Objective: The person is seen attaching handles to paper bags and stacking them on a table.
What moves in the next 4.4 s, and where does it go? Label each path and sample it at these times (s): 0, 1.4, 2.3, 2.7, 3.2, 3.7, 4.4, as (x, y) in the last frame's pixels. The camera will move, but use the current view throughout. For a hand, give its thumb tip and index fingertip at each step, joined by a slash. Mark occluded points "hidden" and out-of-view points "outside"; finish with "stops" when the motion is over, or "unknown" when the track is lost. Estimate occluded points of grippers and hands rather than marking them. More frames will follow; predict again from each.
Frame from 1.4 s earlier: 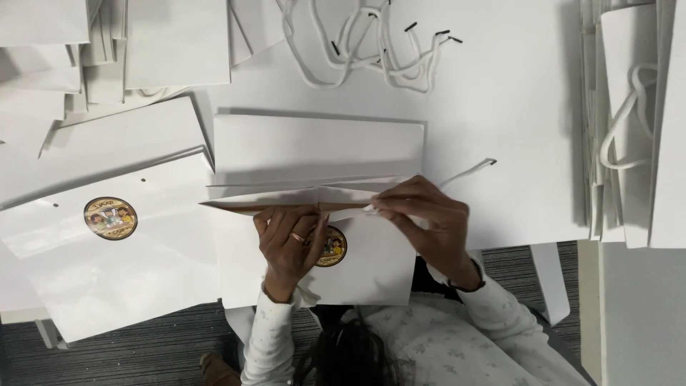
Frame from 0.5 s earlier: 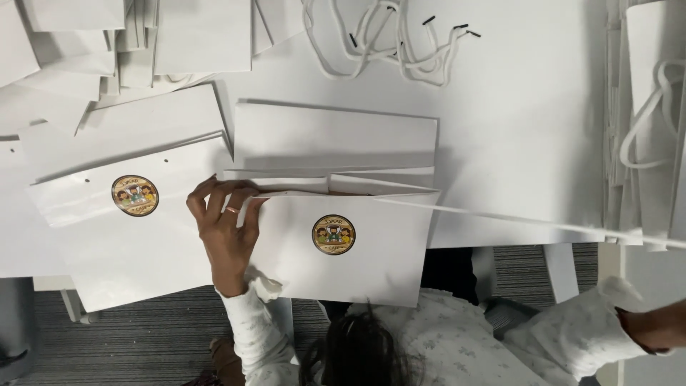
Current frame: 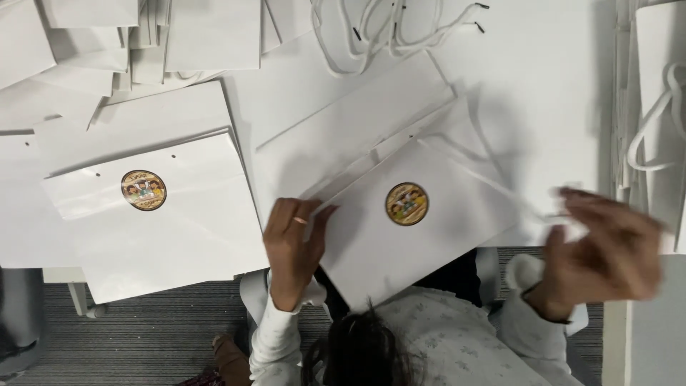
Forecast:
white paper bag with round logo: (384, 180) (413, 179) (367, 208) (373, 196) (376, 185) stops
white cord handle with black tips: (493, 180) (419, 177) (389, 189) stops
white cord handle with black tips: hidden hidden hidden hidden (321, 20) (346, 56) (345, 72)
left hand: (330, 206)/(317, 201) (354, 220)/(352, 220) (316, 195)/(306, 169) (350, 188)/(339, 155) (355, 191)/(347, 170) (356, 211)/(356, 199) (355, 212)/(354, 200)
right hand: (568, 210)/(579, 204) (371, 236)/(368, 222) (455, 132)/(450, 119) (317, 24)/(301, 3) outside (323, 161)/(325, 159) (329, 184)/(325, 186)

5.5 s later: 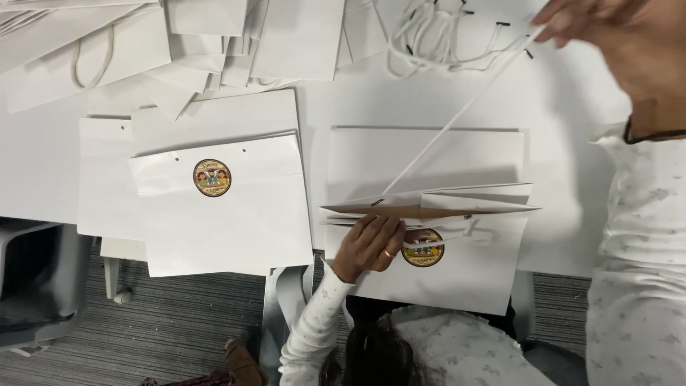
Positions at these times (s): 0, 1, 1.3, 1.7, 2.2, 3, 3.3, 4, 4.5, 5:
white paper bag with round logo: (427, 220) (425, 218) (423, 218) (416, 218) (414, 218) (414, 216) (414, 218) (413, 216) (417, 214) (446, 177)
white cord handle with black tips: (459, 116) (440, 158) (441, 153) (435, 155) (436, 156) (436, 157) (438, 159) (472, 212) (435, 198) (400, 184)
left hand: (402, 232)/(400, 223) (417, 222)/(418, 193) (402, 230)/(419, 214) (404, 222)/(423, 201) (411, 230)/(417, 206) (405, 237)/(422, 227) (406, 238)/(421, 226) (407, 236)/(418, 228) (404, 239)/(415, 224) (393, 216)/(417, 218)
right hand: (531, 34)/(535, 40) (482, 152)/(478, 142) (474, 180)/(464, 177) (469, 194)/(458, 191) (466, 198)/(452, 197) (471, 214)/(458, 208) (457, 216)/(453, 212) (493, 206)/(464, 205) (578, 147)/(570, 142) (511, 230)/(543, 177)

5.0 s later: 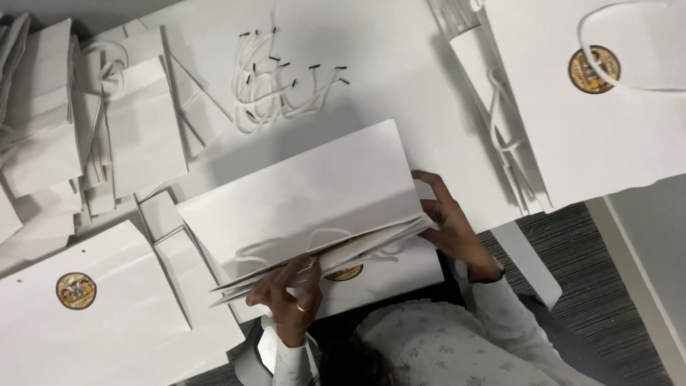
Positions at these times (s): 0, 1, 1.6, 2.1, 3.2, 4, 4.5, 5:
white paper bag with round logo: (319, 223) hidden hidden hidden (598, 90) stops
white paper bag with round logo: (91, 311) (91, 311) (75, 344) (130, 339) (347, 223) (351, 234) (352, 232) (346, 230)
white cord handle with black tips: hidden hidden (210, 158) (207, 163) (286, 227) (267, 256) (282, 266) (455, 218)
left hand: (306, 272)/(319, 267) (207, 281)/(159, 281) (167, 329)/(123, 330) (207, 296)/(199, 280) (302, 238)/(286, 225) (307, 256)/(317, 240) (300, 251)/(300, 245) (300, 240)/(297, 239)

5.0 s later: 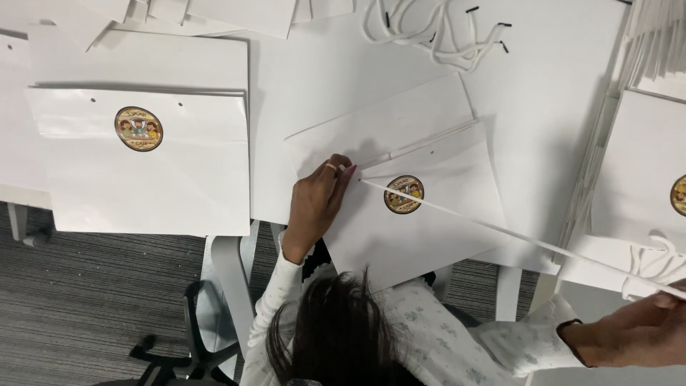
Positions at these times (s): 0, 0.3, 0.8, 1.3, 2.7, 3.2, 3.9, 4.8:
white paper bag with round logo: (397, 184) (396, 181) (396, 170) (406, 174) (405, 189) (420, 186) (407, 194) (400, 193)
white cord handle with black tips: (514, 236) (467, 180) (442, 159) (442, 165) (592, 175) stops
white cord handle with black tips: hidden hidden hidden hidden (483, 44) (464, 43) (497, 117) (485, 129)
left hand: (349, 168)/(343, 164) (364, 177)/(346, 175) (368, 182)/(355, 181) (372, 186)/(360, 184) (357, 179)/(345, 168) (420, 196)/(427, 149) (413, 229)/(434, 199) (406, 223)/(434, 204)
right hand: (665, 279)/(654, 288) (559, 201)/(562, 202) (435, 152)/(445, 145) (434, 163)/(441, 150) (476, 141)/(475, 126) (505, 23)/(505, 15) (494, 174)/(500, 166) (434, 193)/(444, 190)

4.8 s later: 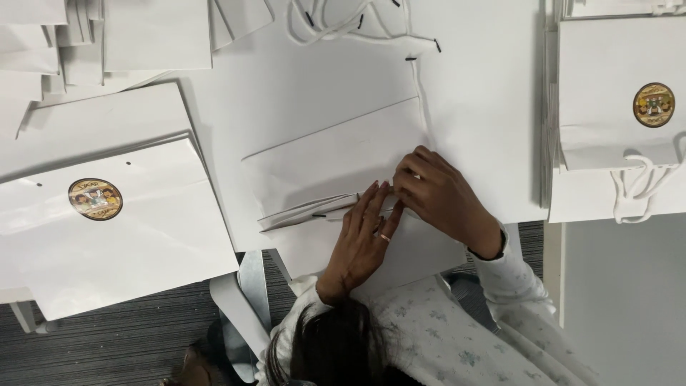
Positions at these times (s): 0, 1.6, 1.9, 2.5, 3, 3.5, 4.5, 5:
white paper bag with round logo: (352, 202) (365, 203) (363, 199) (364, 199) (366, 196) (366, 197) (370, 203) (395, 199)
white cord handle with black tips: (422, 118) (537, 174) (406, 176) (379, 139) (372, 149) (373, 141) (388, 159) (388, 159)
left hand: (381, 222)/(400, 199) (343, 213)/(328, 187) (334, 234)/(338, 221) (336, 241)/(343, 226) (339, 246)/(343, 231) (336, 245)/(344, 230) (332, 239)/(345, 221) (312, 215)/(284, 199)
right hand: (395, 190)/(403, 185) (652, 167)/(674, 162) (402, 146)/(409, 140) (340, 205)/(323, 201) (347, 229)/(320, 230) (342, 219)/(333, 215) (452, 131)/(446, 130) (459, 184)/(463, 184)

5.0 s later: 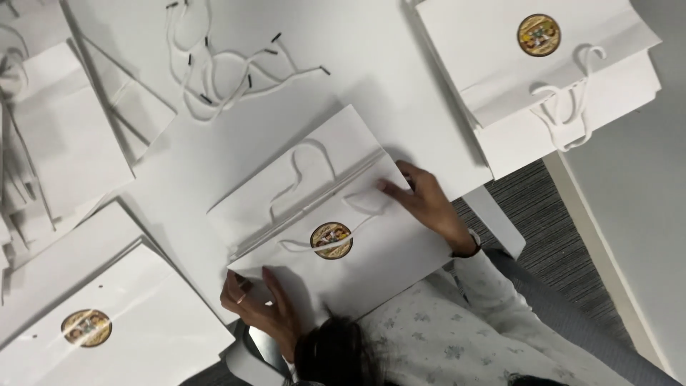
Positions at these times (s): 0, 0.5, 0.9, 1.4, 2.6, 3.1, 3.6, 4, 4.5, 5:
white paper bag with round logo: (332, 223) (526, 75) (538, 66) (471, 78) (471, 78) (471, 78) (471, 78) hidden hidden hidden
white paper bag with round logo: (102, 316) (102, 316) (102, 316) (102, 316) (260, 252) (266, 248) (261, 248) (270, 252) (260, 264) (264, 260)
white cord handle with black tips: (273, 84) (273, 84) (273, 84) (273, 84) (446, 133) (333, 199) (319, 205) (313, 226) (294, 261) (272, 231)
left hand: (264, 271)/(228, 270) (286, 263)/(276, 245) (278, 266)/(275, 251) (168, 313)/(115, 331) (289, 250)/(250, 228) (251, 251)/(226, 237) (260, 247)/(247, 242) (256, 259)/(246, 249) (249, 271)/(242, 262) (247, 269)/(235, 262)
right hand: (381, 184)/(388, 180) (564, 133)/(593, 124) (610, 103)/(633, 99) (361, 93)/(350, 78) (427, 105)/(419, 103) (272, 219)/(273, 215) (270, 228)/(272, 213) (273, 232)/(258, 231) (253, 250)/(248, 241) (308, 193)/(304, 188)

